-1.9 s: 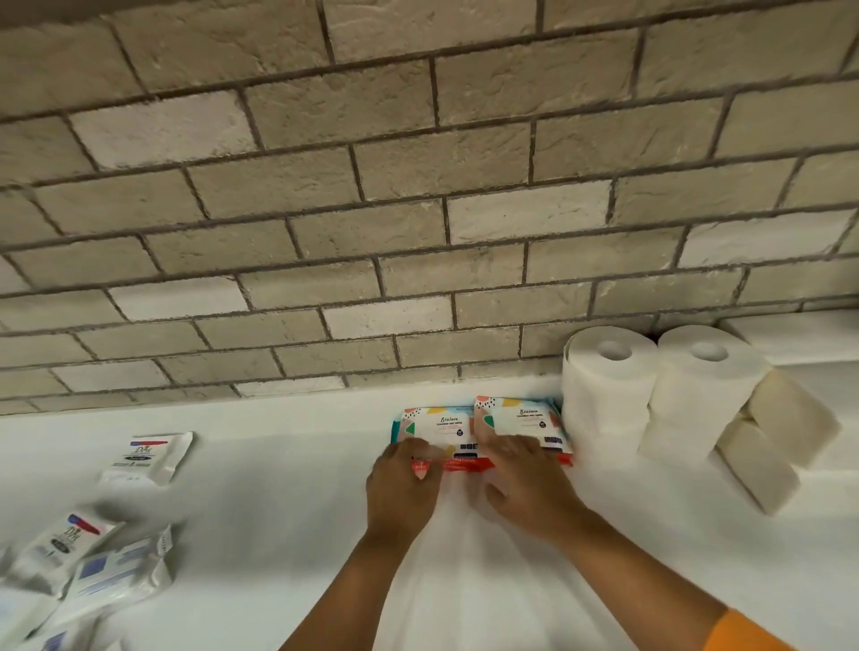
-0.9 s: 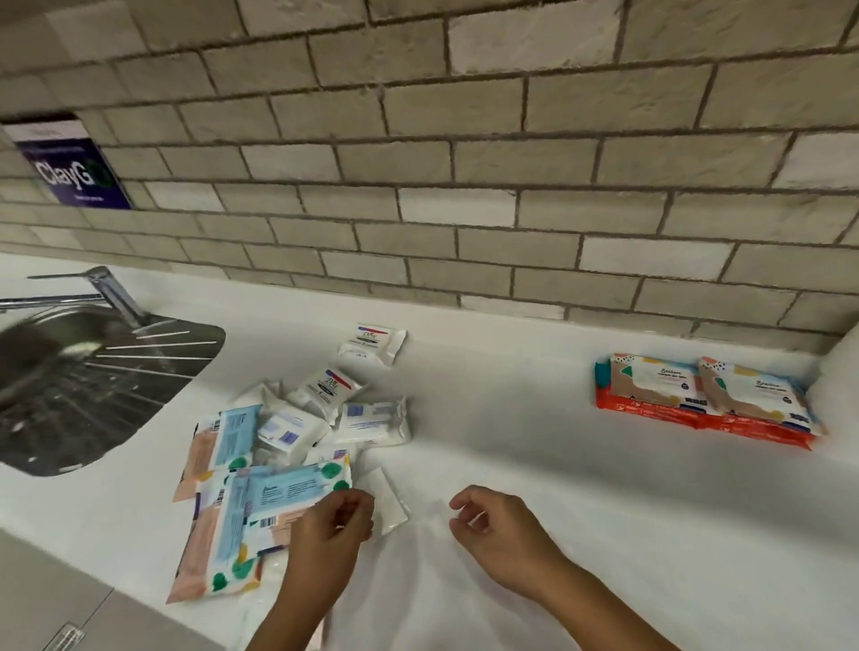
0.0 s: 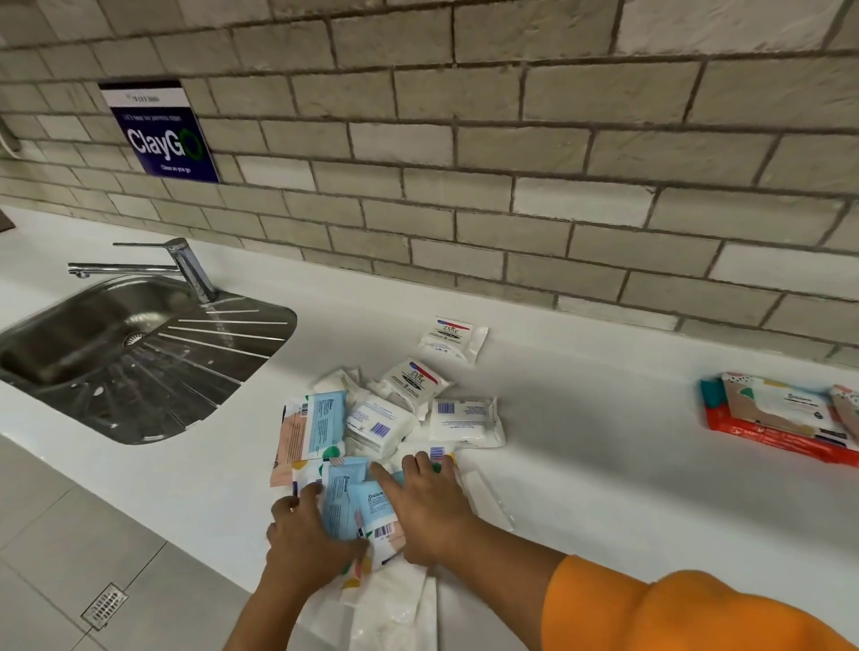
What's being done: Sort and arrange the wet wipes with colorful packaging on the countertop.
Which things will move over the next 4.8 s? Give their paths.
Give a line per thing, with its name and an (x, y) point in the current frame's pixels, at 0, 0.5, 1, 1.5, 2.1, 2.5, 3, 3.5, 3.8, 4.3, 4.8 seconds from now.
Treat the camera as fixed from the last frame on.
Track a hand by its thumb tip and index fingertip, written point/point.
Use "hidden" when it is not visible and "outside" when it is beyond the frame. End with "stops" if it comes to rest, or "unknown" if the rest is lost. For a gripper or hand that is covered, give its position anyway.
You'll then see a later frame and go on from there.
colorful wet wipes pack: (338, 507) (342, 500) (355, 468) (530, 470) (675, 471) (767, 428) (815, 395) (783, 399) (780, 400) (772, 400) (782, 400)
colorful wet wipes pack: (384, 507) (439, 471) (525, 479) (633, 492) (852, 501) outside outside stops
left hand: (368, 541)/(315, 491) (370, 532)/(314, 483) (361, 459)/(367, 442) (495, 444)/(527, 443) (696, 498)/(667, 459) (784, 454)/(746, 424) (808, 402)/(782, 388) (771, 391)/(747, 389) (776, 394)/(751, 393) (757, 389)/(732, 386) (771, 385)/(732, 381)
right hand: (408, 551)/(378, 464) (437, 511)/(434, 455) (544, 478)/(511, 459) (665, 482)/(632, 469) outside outside outside outside outside outside outside

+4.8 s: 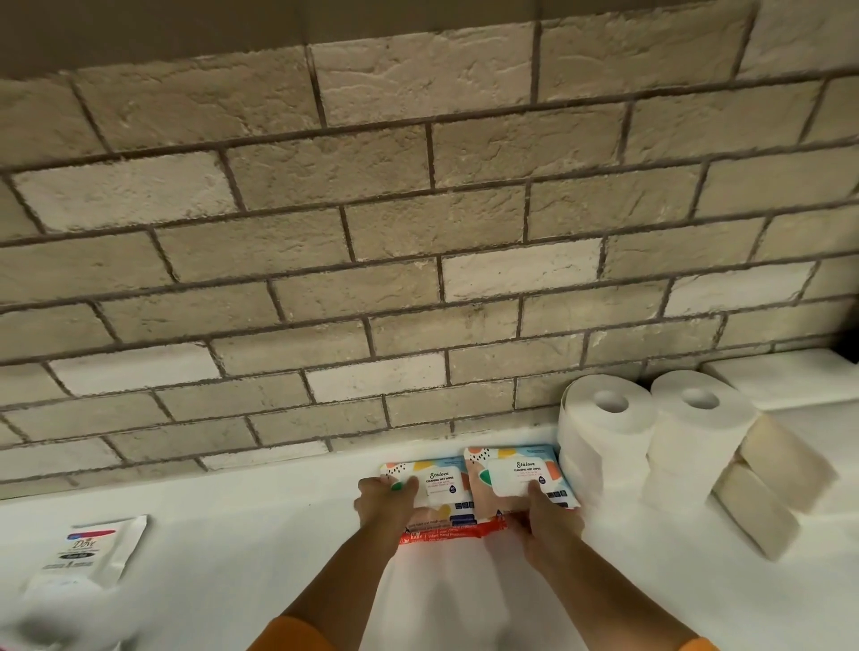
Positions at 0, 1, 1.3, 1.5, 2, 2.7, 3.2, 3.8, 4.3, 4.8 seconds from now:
colorful wet wipes pack: outside outside outside outside outside outside outside outside (481, 524) (466, 463)
left hand: (414, 480)/(389, 486) (400, 488)/(374, 485) (351, 558)/(352, 551) (272, 642)/(280, 639) outside outside outside outside/(297, 627) (461, 575)/(455, 551) (423, 469)/(413, 461)
right hand: (527, 485)/(539, 490) (489, 528)/(487, 528) (441, 572)/(437, 572) (363, 629)/(359, 628) outside outside outside outside/(292, 635) (498, 532)/(476, 520) (472, 490)/(462, 506)

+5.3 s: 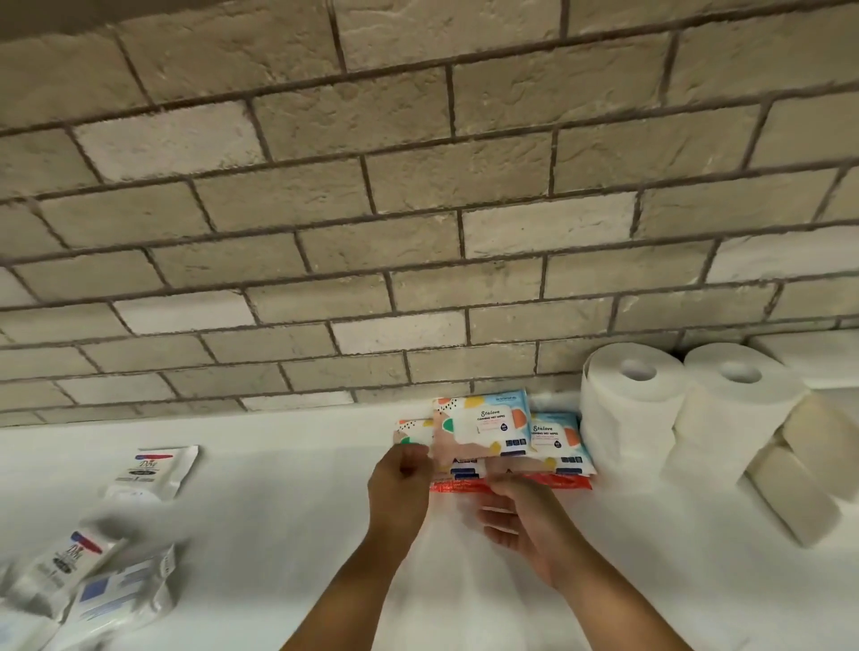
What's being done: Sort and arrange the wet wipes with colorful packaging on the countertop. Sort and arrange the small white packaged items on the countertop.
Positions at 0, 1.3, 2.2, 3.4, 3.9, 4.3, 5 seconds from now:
white Dove packet: outside outside outside outside (38, 647) (154, 602) (263, 505)
white Dove packet: outside outside outside outside (228, 612) (280, 572) (342, 487)
left hand: (426, 468)/(430, 462) outside outside outside outside/(58, 630) (136, 616)/(170, 592) (255, 526)/(265, 516)
right hand: (487, 489)/(478, 490) outside outside/(60, 645) outside (219, 609)/(211, 600) (272, 564)/(283, 530) (331, 550)/(327, 521)

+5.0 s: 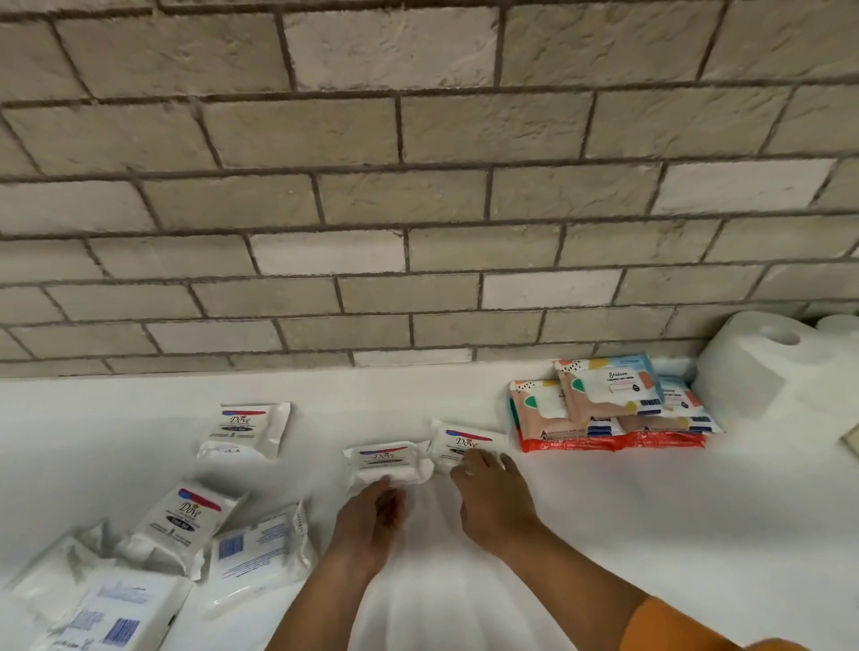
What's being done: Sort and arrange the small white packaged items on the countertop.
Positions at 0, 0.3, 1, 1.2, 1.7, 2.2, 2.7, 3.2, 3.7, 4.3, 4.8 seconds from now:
white Dove packet: (388, 462) (406, 429) (410, 418) (411, 419) (419, 420) (412, 427) stops
white Dove packet: (467, 444) (480, 417) (481, 417) (481, 417) (482, 424) stops
white Dove packet: (183, 522) (183, 522) (183, 522) (183, 522) (183, 522) (183, 522) (183, 522) (200, 505) (212, 507) (197, 514) (186, 508)
white Dove packet: (246, 431) (246, 431) (246, 431) (246, 431) (246, 431) (246, 431) (246, 431) (246, 431) (242, 428) (304, 449) (336, 488)
left hand: (393, 482)/(395, 472) (409, 453)/(409, 447) (417, 447)/(414, 448) (402, 447)/(392, 437) (410, 460)/(399, 437) (337, 531)/(346, 531) (193, 560)/(197, 548) (206, 504)/(181, 475) (223, 501)/(170, 466) (207, 527)/(140, 502) (203, 544)/(163, 496)
right hand: (476, 504)/(461, 477) (488, 468)/(478, 437) (479, 472)/(472, 435) (468, 482)/(466, 445) (456, 502)/(458, 467) (385, 544)/(385, 524) (267, 575)/(273, 558) (256, 496)/(260, 478) (245, 466)/(237, 421) (297, 480)/(308, 453) (343, 553)/(347, 509)

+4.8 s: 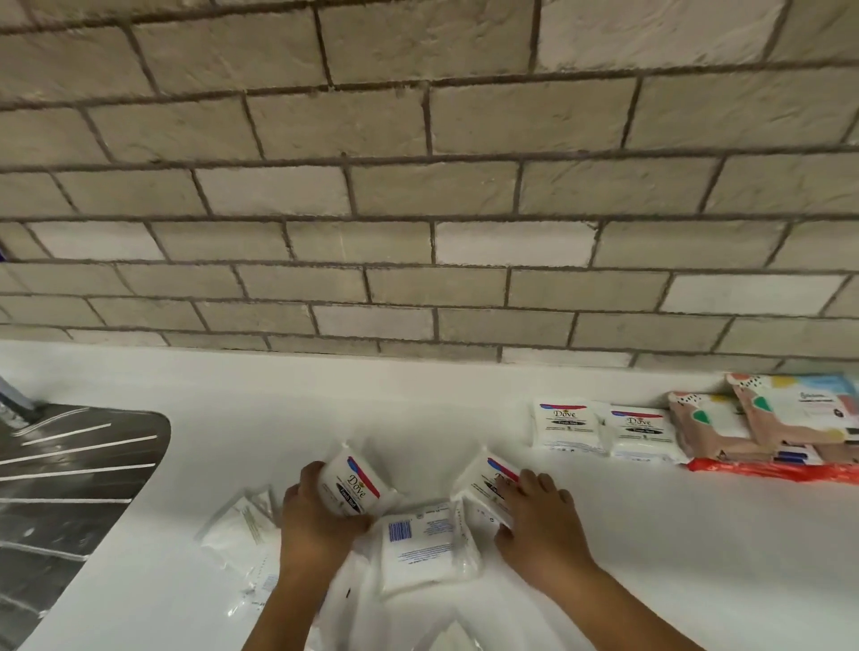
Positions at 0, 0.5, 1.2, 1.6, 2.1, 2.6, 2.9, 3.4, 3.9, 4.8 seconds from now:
white Dove packet: (353, 486) (450, 447) (559, 407) stops
white Dove packet: (491, 485) (530, 557) (650, 419) (640, 416) (645, 418) (649, 415) (642, 414) (654, 422) stops
white Dove packet: (306, 577) (306, 577) (306, 577) (306, 577) (306, 577) (306, 577) (306, 577) (306, 577) (306, 577) (324, 590)
white Dove packet: (424, 546) (424, 546) (424, 546) (424, 546) (424, 546) (424, 546) (424, 546) (424, 546) (424, 546) (401, 578)
left hand: (374, 524)/(335, 471) (463, 460)/(438, 447) (575, 409)/(544, 417) (568, 418)/(532, 416) (574, 417)/(539, 414) (563, 409)/(534, 413) (560, 409)/(531, 412) (540, 421)/(515, 415) (511, 535)/(515, 536) (295, 626)/(331, 534)
right hand: (510, 554)/(505, 508) (538, 611)/(539, 525) (656, 452)/(656, 394) (650, 450)/(629, 394) (651, 452)/(661, 401) (641, 425)/(640, 434) (630, 421)/(637, 425) (638, 428)/(624, 451) (570, 547)/(560, 548) (408, 633)/(411, 540)

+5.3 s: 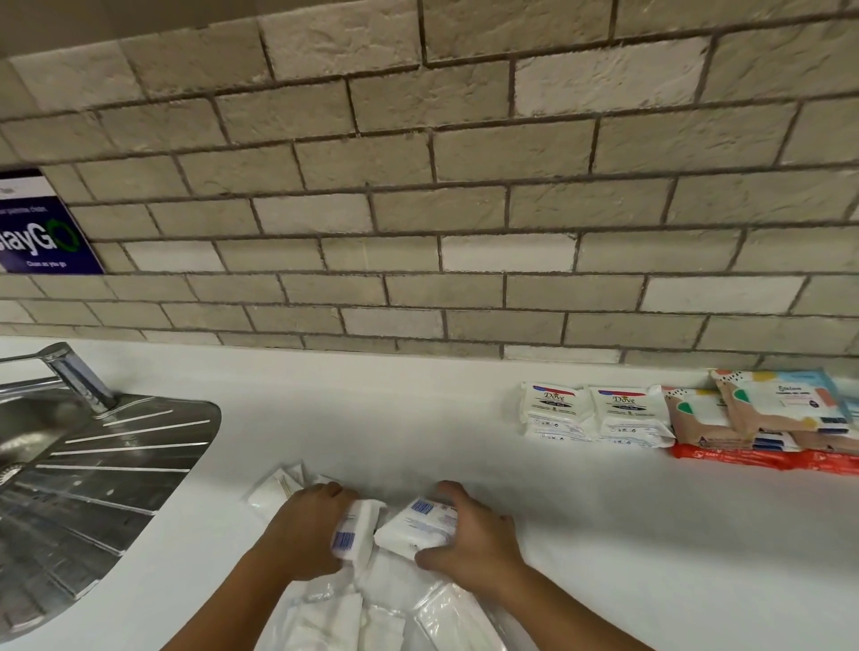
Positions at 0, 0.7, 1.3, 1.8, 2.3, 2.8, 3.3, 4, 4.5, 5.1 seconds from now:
white Dove packet: (353, 532) (443, 498) (514, 463) (537, 429) (562, 390) (565, 390) (561, 389) stops
white Dove packet: (417, 528) (554, 492) (623, 419) (622, 398) (623, 398) (621, 398) (619, 395) (631, 392) stops
left hand: (345, 555)/(358, 497) (422, 478)/(449, 464) (514, 477)/(510, 445) (535, 437)/(534, 423) (571, 404)/(536, 402) (579, 412)/(537, 376) (562, 417)/(535, 376) (549, 439)/(522, 388) (493, 542)/(492, 526) outside/(404, 626)
right hand: (418, 562)/(430, 493) (573, 484)/(528, 472) (627, 402)/(647, 394) (633, 383)/(637, 362) (632, 407)/(634, 393) (623, 428)/(627, 385) (618, 424)/(616, 380) (607, 442)/(620, 398) (555, 574)/(552, 542) outside/(483, 613)

